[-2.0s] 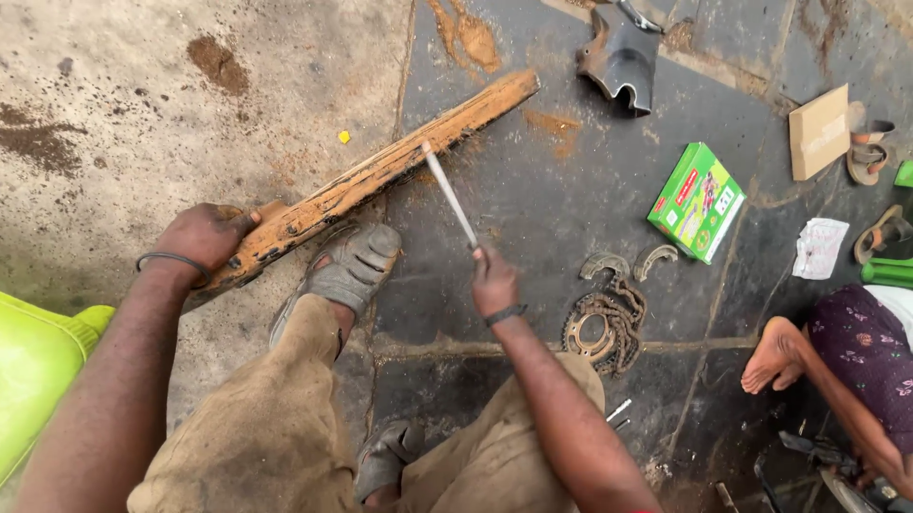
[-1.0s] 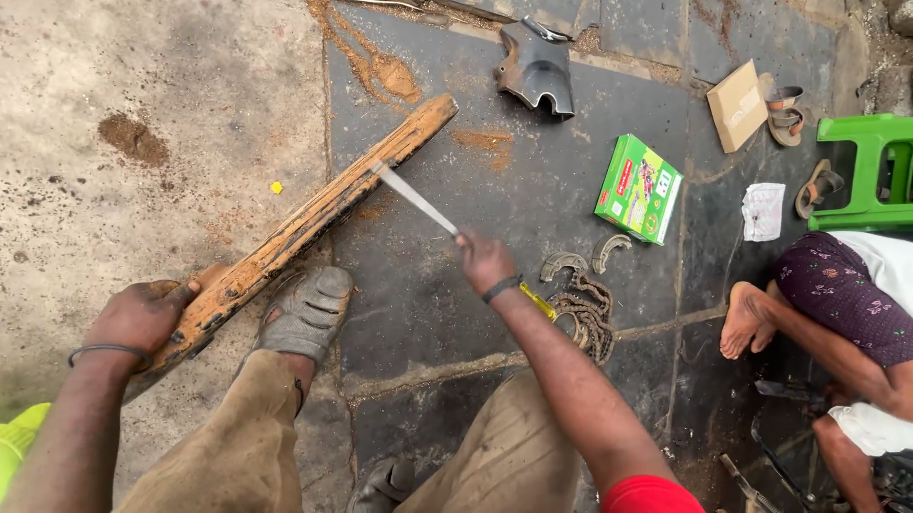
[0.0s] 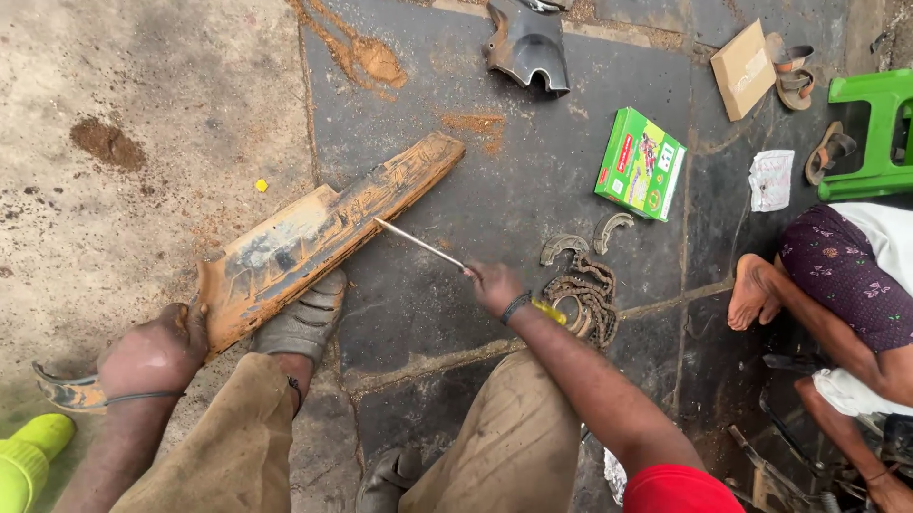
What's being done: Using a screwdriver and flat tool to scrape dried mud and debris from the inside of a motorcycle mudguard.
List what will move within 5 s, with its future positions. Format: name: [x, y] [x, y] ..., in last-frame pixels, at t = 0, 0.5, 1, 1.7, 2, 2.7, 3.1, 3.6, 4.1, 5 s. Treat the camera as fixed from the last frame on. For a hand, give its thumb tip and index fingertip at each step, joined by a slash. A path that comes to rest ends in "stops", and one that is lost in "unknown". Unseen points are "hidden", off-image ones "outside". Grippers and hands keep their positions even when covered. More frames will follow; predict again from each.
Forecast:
long mud-caked mudguard: [282, 254] [281, 263] [270, 250] [273, 259] [275, 259] [274, 254] [273, 257] [259, 248] [302, 205] [310, 191]
long yellow-handled screwdriver: [474, 274] [468, 281] [465, 261] [483, 236] [485, 227] [467, 236] [481, 231] [412, 266] [411, 286] [404, 282]
left hand: [201, 318]/[184, 321] [201, 322]/[181, 330] [181, 297]/[174, 307] [182, 291]/[163, 314] [180, 290]/[162, 313] [181, 293]/[171, 314] [188, 284]/[171, 309] [194, 257]/[180, 286] [236, 244]/[214, 260] [204, 314]/[192, 297]
right hand: [473, 265]/[470, 259] [467, 277]/[463, 274] [457, 256]/[460, 250] [472, 239]/[467, 221] [475, 232]/[473, 215] [466, 235]/[459, 209] [471, 234]/[466, 210] [412, 269]/[405, 242] [406, 292]/[389, 272] [406, 283]/[378, 260]

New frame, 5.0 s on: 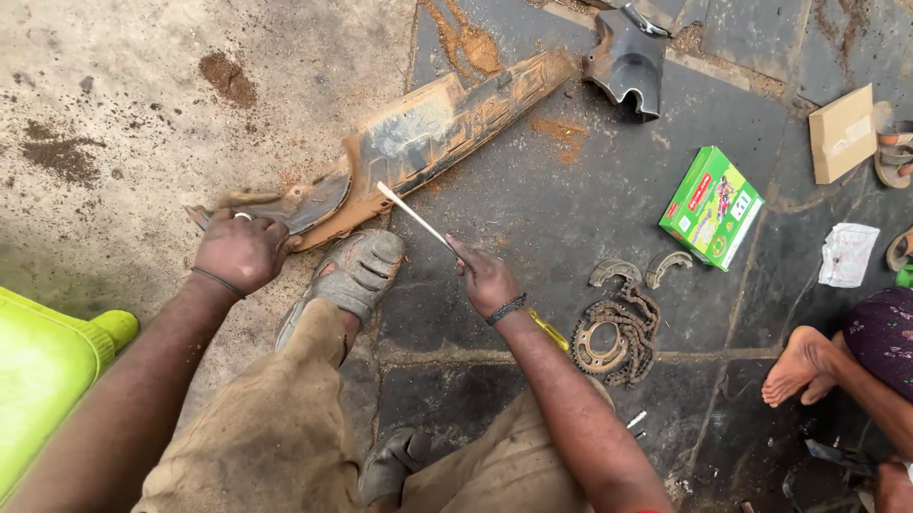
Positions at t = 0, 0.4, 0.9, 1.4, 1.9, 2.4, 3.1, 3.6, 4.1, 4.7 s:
long mud-caked mudguard: [399, 154] [422, 147] [420, 147] [417, 144] [415, 149] [411, 150] [412, 146] [411, 148] [407, 141] [408, 151]
long yellow-handled screwdriver: [468, 262] [475, 230] [463, 259] [484, 274] [477, 289] [459, 276] [454, 275] [471, 258] [479, 280] [469, 302]
left hand: [282, 247]/[274, 230] [318, 254]/[303, 251] [318, 256]/[308, 246] [316, 259]/[303, 253] [314, 259]/[300, 256] [313, 265]/[303, 249] [315, 261]/[297, 261] [317, 262]/[310, 243] [316, 259]/[306, 246] [314, 255]/[307, 250]
right hand: [469, 264]/[449, 234] [463, 220]/[435, 200] [435, 244]/[423, 215] [453, 263]/[434, 235] [452, 273]/[430, 251] [440, 261]/[423, 241] [434, 264]/[415, 241] [441, 239]/[424, 222] [451, 257]/[432, 239] [445, 290]/[428, 273]

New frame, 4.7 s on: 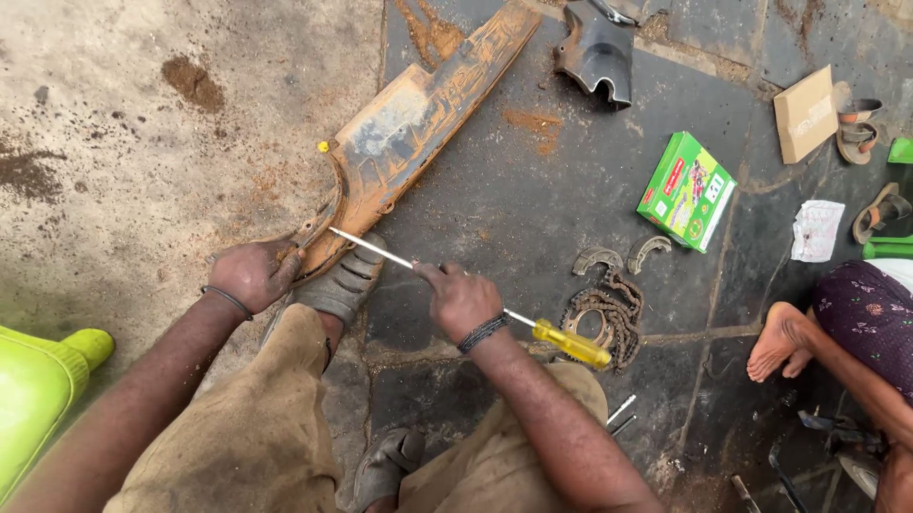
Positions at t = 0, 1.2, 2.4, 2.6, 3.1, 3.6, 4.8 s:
long mud-caked mudguard: [388, 143] [383, 156] [362, 159] [342, 131] [229, 58] [298, 87] [367, 98]
long yellow-handled screwdriver: [461, 291] [482, 242] [464, 246] [472, 279] [484, 208] [493, 224] [578, 348]
left hand: [301, 255]/[293, 251] [298, 197]/[280, 212] [280, 184]/[271, 203] [266, 180]/[264, 197] [206, 140]/[227, 156] [47, 196]/outside [346, 72]/[330, 44]
right hand: [436, 280]/[417, 265] [473, 237]/[468, 208] [450, 243]/[442, 224] [451, 273]/[435, 256] [475, 204]/[477, 180] [480, 219]/[475, 197] [572, 341]/[579, 317]

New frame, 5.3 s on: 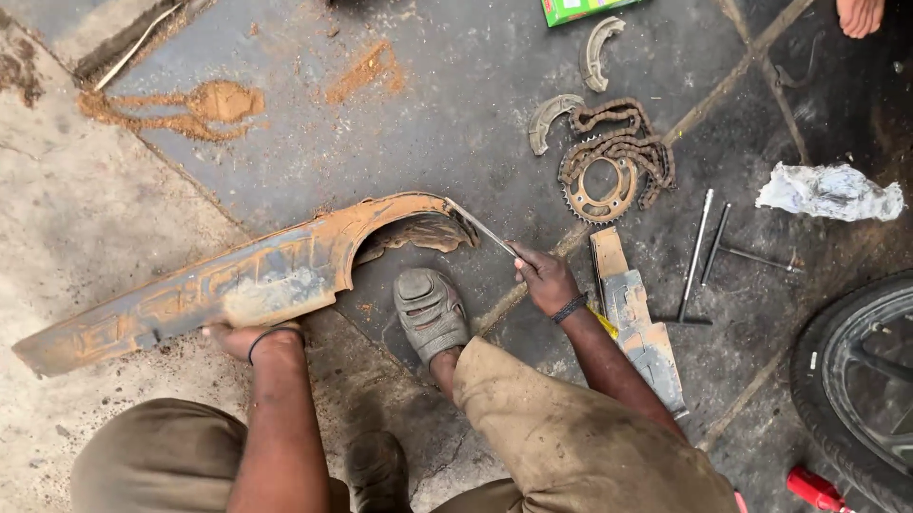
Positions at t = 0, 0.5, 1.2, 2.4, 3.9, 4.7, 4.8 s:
long mud-caked mudguard: [257, 282] [216, 287] [259, 286] [262, 256] [246, 265] [278, 284] [279, 287]
long yellow-handled screwdriver: [531, 265] [556, 252] [540, 268] [550, 263] [516, 270] [511, 286] [520, 275]
left hand: [203, 326]/[226, 284] [312, 270]/[283, 225] [317, 290]/[298, 256] [331, 243]/[325, 220] [331, 252]/[306, 219] [334, 235]/[332, 222] [338, 234]/[336, 225]
right hand: [516, 262]/[509, 241] [542, 244]/[541, 217] [515, 267]/[511, 260] [518, 252]/[505, 243] [492, 260]/[486, 239] [491, 267]/[477, 249] [492, 265]/[477, 248]

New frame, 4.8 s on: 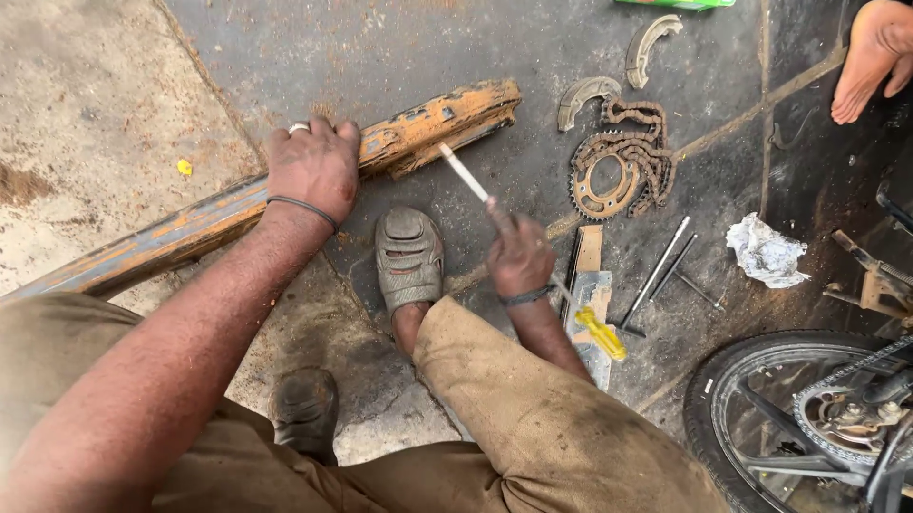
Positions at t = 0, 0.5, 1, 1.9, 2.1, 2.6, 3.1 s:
long mud-caked mudguard: [253, 202] [263, 208] [271, 209] [282, 205] [303, 196] [309, 199] [302, 214]
long yellow-handled screwdriver: [525, 244] [517, 258] [490, 267] [556, 238] [525, 237] [531, 213] [535, 218]
left hand: [338, 156]/[336, 144] [343, 163]/[340, 147] [341, 174]/[340, 153] [345, 174]/[343, 156] [332, 164]/[330, 154] [326, 175]/[324, 158] [321, 182]/[319, 165]
right hand: [497, 226]/[488, 205] [488, 239]/[474, 209] [472, 248]/[470, 215] [532, 212]/[533, 182] [496, 222]/[484, 195] [509, 190]/[506, 152] [519, 191]/[522, 163]

